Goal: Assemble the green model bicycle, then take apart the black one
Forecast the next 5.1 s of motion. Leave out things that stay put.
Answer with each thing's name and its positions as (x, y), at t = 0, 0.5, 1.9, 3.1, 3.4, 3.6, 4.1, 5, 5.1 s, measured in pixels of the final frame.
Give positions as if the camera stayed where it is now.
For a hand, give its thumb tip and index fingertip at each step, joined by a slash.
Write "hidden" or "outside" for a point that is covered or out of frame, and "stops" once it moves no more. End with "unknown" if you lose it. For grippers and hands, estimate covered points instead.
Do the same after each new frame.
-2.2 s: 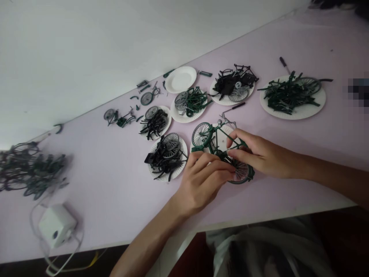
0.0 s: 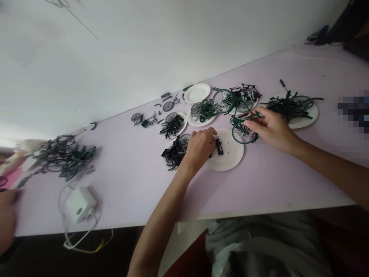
green model bicycle: (236, 114) (238, 116) (233, 126) (232, 124) (234, 116) (232, 120) (232, 120) (238, 124) (243, 128)
small dark bicycle kickstand: (215, 138) (208, 134) (222, 146) (224, 144) (219, 142) (219, 146) (218, 147) (218, 152) (218, 152)
left hand: (210, 141)/(217, 137) (207, 134)/(212, 132) (221, 150)/(227, 149) (223, 154)/(227, 148) (221, 149)/(218, 137) (228, 150)/(227, 151) (227, 149)/(230, 153) (230, 153)/(227, 150) (228, 153)/(227, 148)
right hand: (243, 122)/(246, 121) (243, 125)/(245, 123) (234, 137)/(242, 135) (235, 136)/(243, 135) (240, 130)/(249, 129) (238, 134)/(246, 131) (237, 138)/(245, 132) (237, 148)/(241, 137) (238, 149)/(239, 141)

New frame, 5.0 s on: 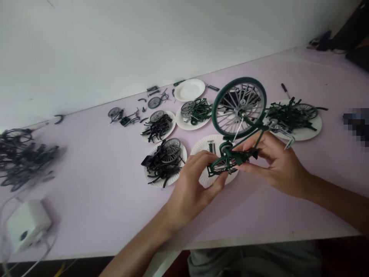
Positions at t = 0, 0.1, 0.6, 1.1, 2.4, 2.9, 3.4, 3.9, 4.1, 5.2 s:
green model bicycle: (242, 140) (248, 147) (268, 200) (266, 189) (249, 167) (256, 166) (256, 166) (256, 166) (256, 166) (252, 184)
left hand: (226, 171)/(223, 167) (224, 171)/(223, 165) (225, 174)/(222, 164) (222, 169)/(222, 156) (228, 175)/(230, 173) (226, 172)/(228, 172) (231, 175)/(225, 175) (234, 182)/(233, 190) (236, 181)/(232, 185) (235, 149)/(239, 144)
right hand: (236, 166)/(242, 152) (236, 167)/(238, 156) (240, 177)/(224, 169) (242, 170)/(224, 159) (249, 148)/(249, 145) (271, 155)/(251, 138) (242, 171)/(237, 172) (238, 177)/(239, 178) (237, 177)/(239, 178) (251, 139)/(251, 133)

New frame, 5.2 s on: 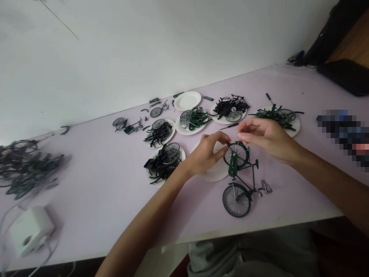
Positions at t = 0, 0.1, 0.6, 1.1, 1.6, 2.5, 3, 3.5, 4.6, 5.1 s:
green model bicycle: (242, 177) (242, 185) (245, 205) (236, 193) (241, 196) (240, 202) (239, 202) (239, 205) (269, 207) (258, 192)
small black screwdriver: (232, 125) (232, 125) (232, 125) (232, 125) (232, 125) (232, 125) (232, 125) (232, 125) (229, 127) (242, 127)
left hand: (227, 148)/(230, 143) (224, 152)/(230, 150) (229, 177)/(227, 167) (224, 162)/(223, 158) (225, 163)/(227, 161) (227, 162)/(228, 162) (227, 162)/(228, 162) (227, 162)/(228, 162) (250, 186)/(248, 186) (239, 174)/(237, 175)
right hand: (237, 137)/(238, 133) (236, 139)/(235, 134) (230, 148)/(227, 144) (231, 171)/(226, 171) (232, 173)/(218, 167) unknown

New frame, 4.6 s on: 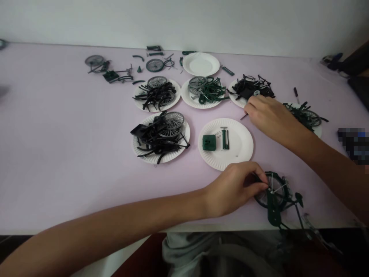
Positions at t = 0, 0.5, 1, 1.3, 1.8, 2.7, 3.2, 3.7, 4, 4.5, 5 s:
green model bicycle: (285, 214) (278, 196) (280, 189) (283, 192) (282, 193) (280, 193) (279, 193) (279, 193) stops
small black screwdriver: (246, 115) (268, 118) (304, 153) (289, 158) (283, 160) (277, 163) (277, 163) (277, 165) stops
left hand: (268, 187)/(266, 187) (260, 172)/(258, 173) (262, 163)/(257, 163) (263, 165)/(258, 164) (264, 167)/(257, 165) (262, 166)/(257, 165) (262, 166)/(256, 166) (261, 167)/(255, 166) (260, 167)/(257, 166) (259, 166)/(256, 166) (262, 168)/(256, 167)
right hand: (257, 111)/(250, 117) (264, 119)/(258, 119) (284, 158)/(287, 160) (273, 163)/(275, 160) (270, 164)/(269, 159) (272, 165)/(261, 163) (275, 165)/(262, 162) (274, 169)/(264, 163) (269, 169)/(267, 168) stops

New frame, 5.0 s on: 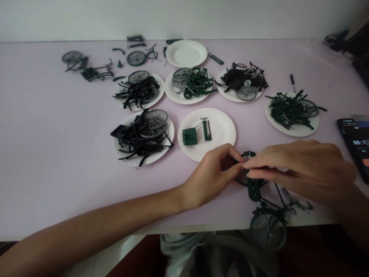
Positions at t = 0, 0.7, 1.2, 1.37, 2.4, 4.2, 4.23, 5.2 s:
green model bicycle: (266, 197) (268, 199) (267, 199) (266, 199) (272, 202) (268, 160) stops
small black screwdriver: (258, 168) (257, 170) (261, 171) (257, 168) (278, 135) (275, 131) (273, 131) (277, 131)
left hand: (248, 167)/(242, 166) (248, 169)/(243, 167) (246, 167)/(245, 167) (247, 169)/(245, 166) (252, 168)/(249, 160) unknown
right hand: (253, 172)/(250, 170) (248, 173)/(245, 166) (249, 176)/(253, 174) (250, 173)/(242, 163) (266, 135)/(269, 135) (265, 131)/(263, 131) (265, 131)/(263, 131) (267, 130)/(264, 131)

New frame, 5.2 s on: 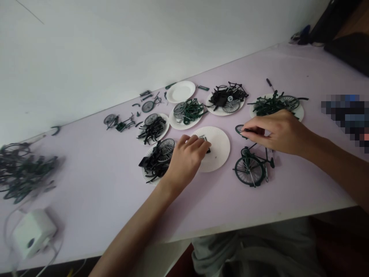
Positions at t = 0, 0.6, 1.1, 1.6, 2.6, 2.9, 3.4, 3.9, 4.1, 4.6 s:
small black screwdriver: (254, 131) (253, 130) (252, 132) (250, 136) (244, 138) (245, 139) (244, 141) stops
left hand: (201, 146)/(207, 153) (208, 150)/(211, 153) (238, 180)/(242, 183) (231, 178)/(241, 176) (234, 171)/(239, 168) (235, 171)/(239, 170) (236, 170)/(238, 170) (231, 173)/(241, 171) (232, 173)/(240, 171) (234, 173)/(241, 171)
right hand: (245, 132)/(245, 133) (245, 132)/(245, 134) (242, 134)/(242, 133) (241, 136)/(242, 135) (238, 137)/(240, 138) (237, 138)/(240, 139) (236, 140)/(240, 141) (237, 142)/(240, 143) stops

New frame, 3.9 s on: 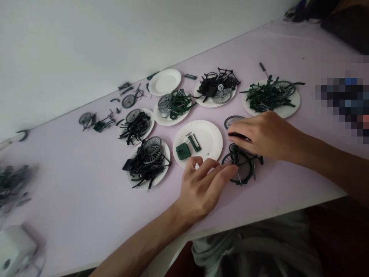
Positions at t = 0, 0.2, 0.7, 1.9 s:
left hand: (224, 172)/(235, 170) (225, 172)/(234, 170) (228, 172)/(235, 170) (224, 166)/(231, 164)
right hand: (229, 137)/(233, 137) (230, 137)/(234, 137) (231, 138)/(234, 138) (238, 131)/(241, 135)

